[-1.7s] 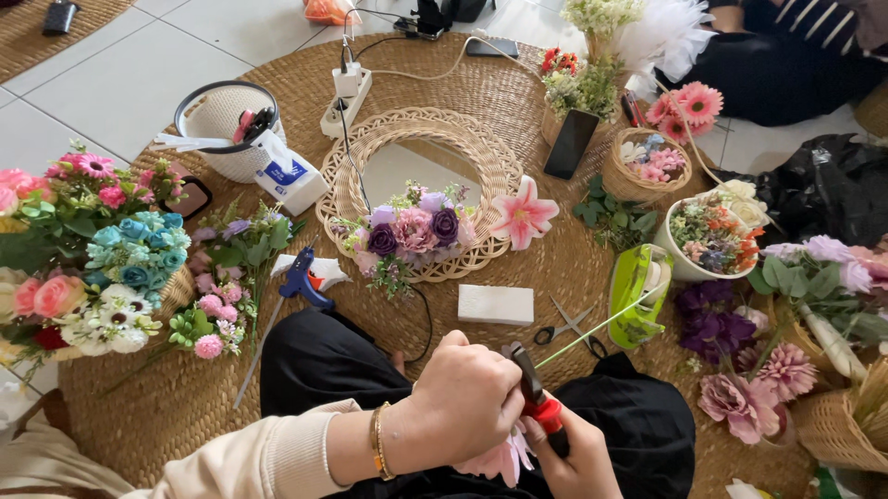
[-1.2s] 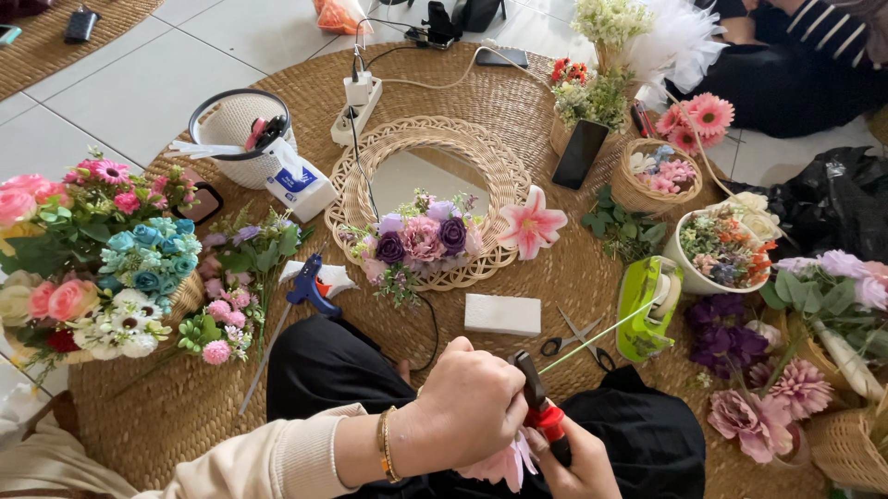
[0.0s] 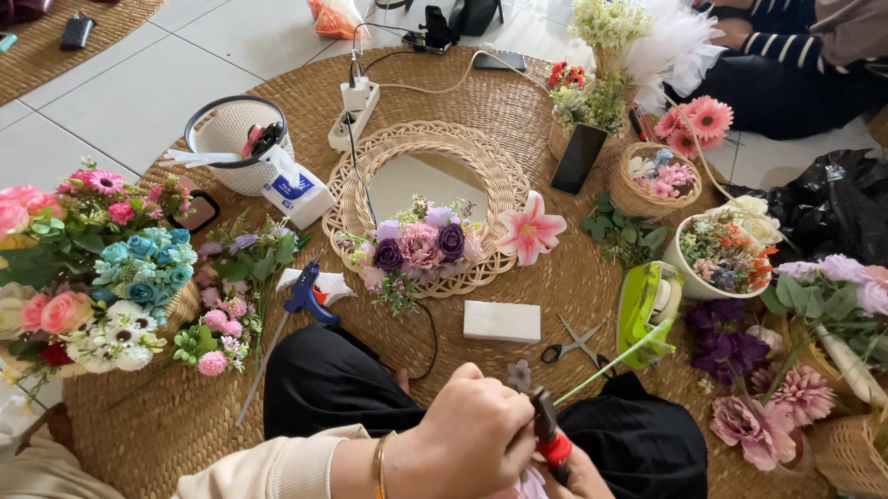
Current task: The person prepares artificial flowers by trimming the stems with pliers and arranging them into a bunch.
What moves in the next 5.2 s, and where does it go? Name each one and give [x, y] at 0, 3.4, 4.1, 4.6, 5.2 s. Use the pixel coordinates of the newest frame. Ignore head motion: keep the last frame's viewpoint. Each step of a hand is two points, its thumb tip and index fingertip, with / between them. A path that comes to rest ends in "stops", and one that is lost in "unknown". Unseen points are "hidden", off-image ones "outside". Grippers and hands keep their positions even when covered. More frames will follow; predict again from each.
pink artificial flower with long green stem: [529, 484] [471, 376] [465, 370] [500, 453] [487, 472]
red-handled pliers: [552, 441] [505, 402] [497, 395] [552, 439] [546, 458]
left hand: [535, 440]/[511, 443] [527, 429]/[511, 398] [510, 406]/[487, 385] [516, 420]/[520, 416] [502, 417]/[485, 447]
right hand: [528, 468]/[520, 428] [501, 428]/[493, 418] [499, 409]/[494, 406] [555, 460]/[555, 419] [557, 480]/[559, 425]

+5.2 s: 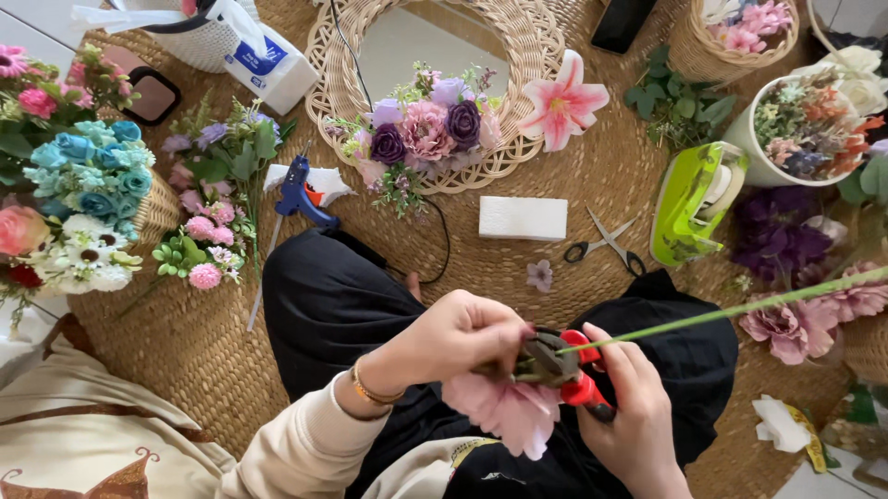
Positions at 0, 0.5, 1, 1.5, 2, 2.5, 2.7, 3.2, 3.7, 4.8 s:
pink artificial flower with long green stem: [511, 399] [558, 360] [553, 402] [508, 363] [512, 371] [492, 425] [499, 451] [514, 485] stops
red-handled pliers: [573, 370] [591, 377] [608, 384] [583, 380] [583, 382] [562, 405] [563, 398] [560, 451] [561, 465] [561, 453]
left hand: [529, 341]/[507, 372] [555, 419]/[557, 419] [479, 373]/[502, 362] [500, 371]/[492, 336] [504, 379]/[507, 340] [503, 354]/[500, 375] [506, 408]/[507, 399] [504, 478]/[510, 457] [507, 490]/[517, 459] [484, 496]/[523, 447]
right hand: [585, 392]/[591, 337] [589, 397]/[570, 388] [577, 399]/[583, 401] [588, 405]/[594, 362] [594, 415]/[596, 370] [590, 437]/[576, 387] [593, 433]/[579, 386] [575, 479]/[561, 439] outside/[547, 435] [554, 475]/[540, 454]

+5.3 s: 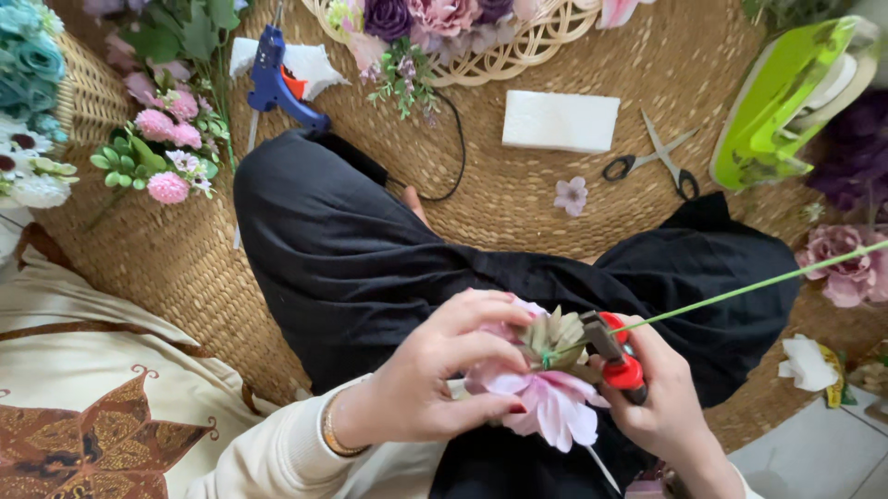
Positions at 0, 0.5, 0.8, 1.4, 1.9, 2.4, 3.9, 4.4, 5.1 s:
pink artificial flower with long green stem: [538, 374] [495, 314] [512, 303] [523, 191] [508, 179] [538, 229] [551, 404] [559, 369] [577, 375]
red-handled pliers: [616, 358] [584, 324] [601, 313] [569, 219] [537, 212] [601, 251] hidden [625, 339] [706, 293]
left hand: [523, 417]/[526, 369] [599, 401]/[592, 313] [612, 356]/[572, 250] [581, 275]/[561, 226] [565, 239]/[545, 201] [467, 176]/[470, 139] [534, 366]/[544, 373] [527, 393]/[530, 346] [560, 416]/[564, 376]
right hand: [604, 375]/[596, 335] [556, 337]/[572, 288] [615, 272]/[611, 267] [541, 243]/[539, 239] [519, 236]/[520, 228] [576, 280]/[579, 251] [553, 364]/[554, 348] [635, 365]/[646, 334] [665, 340]/[672, 295]

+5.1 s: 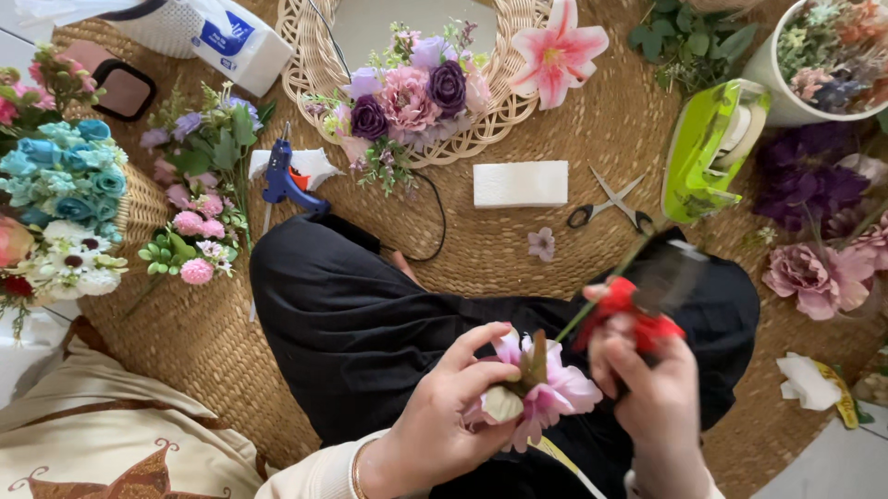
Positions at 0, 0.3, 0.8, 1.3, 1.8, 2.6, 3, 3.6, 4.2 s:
pink artificial flower with long green stem: [534, 385] [533, 389] [535, 397] [535, 405] [538, 414] [556, 382] [561, 379] [518, 340] [494, 343]
red-handled pliers: [635, 305] [608, 305] [607, 306] [595, 297] [591, 297] [607, 294] [648, 304] [610, 366] [584, 379]
left hand: [524, 424]/[523, 388] [525, 434]/[520, 384] [549, 357]/[566, 335] [526, 382]/[546, 371] [543, 381]/[554, 378] [539, 424]/[549, 379] [538, 412]/[546, 373] [508, 383]/[515, 351] [512, 384]/[514, 344]
right hand: [610, 350]/[612, 311] [574, 342]/[568, 322] [577, 343]/[576, 349] [576, 331]/[579, 361] [576, 331]/[563, 342] [580, 322]/[567, 310] [613, 327]/[601, 307] [606, 402]/[599, 382] [595, 426]/[578, 388]

